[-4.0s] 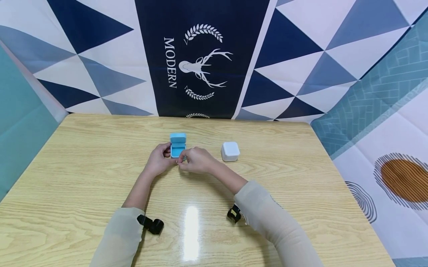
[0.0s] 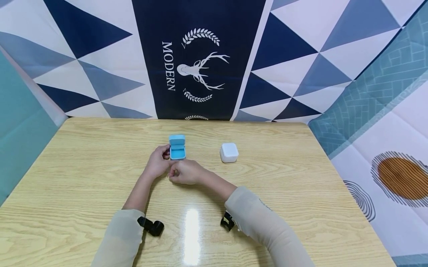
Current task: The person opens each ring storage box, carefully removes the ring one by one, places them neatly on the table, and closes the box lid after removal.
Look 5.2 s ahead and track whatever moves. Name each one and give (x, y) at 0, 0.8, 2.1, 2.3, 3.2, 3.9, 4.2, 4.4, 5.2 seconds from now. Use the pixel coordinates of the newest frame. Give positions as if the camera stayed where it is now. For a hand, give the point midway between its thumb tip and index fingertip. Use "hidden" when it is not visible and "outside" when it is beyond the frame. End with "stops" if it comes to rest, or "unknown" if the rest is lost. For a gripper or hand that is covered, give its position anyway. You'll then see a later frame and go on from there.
right hand: (177, 179) (179, 175) (187, 159) (189, 154) (192, 141) (191, 135) (190, 135) (189, 135) (184, 135)

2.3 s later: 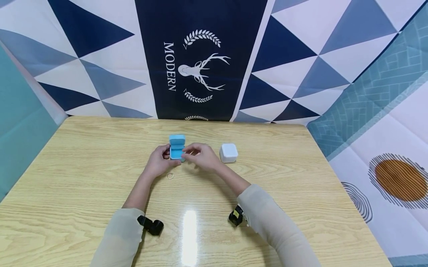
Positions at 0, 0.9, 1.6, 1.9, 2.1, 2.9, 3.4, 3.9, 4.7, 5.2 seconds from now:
right hand: (189, 154) (192, 141) (191, 135) (190, 135) (189, 135) (185, 135) (184, 136) (185, 138) stops

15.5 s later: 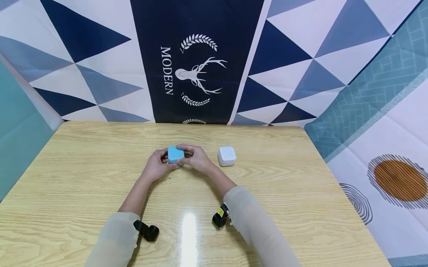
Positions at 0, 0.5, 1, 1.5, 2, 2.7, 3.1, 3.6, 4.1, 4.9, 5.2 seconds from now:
left hand: (182, 156) (181, 155) (181, 155) (179, 149) (189, 148) (206, 152) (214, 154) (218, 154) (221, 155) (228, 157) (228, 158)
right hand: (183, 153) (190, 146) (195, 147) (198, 146) (201, 146) (214, 144) (225, 142) (235, 142) (241, 144) (241, 151) (240, 153)

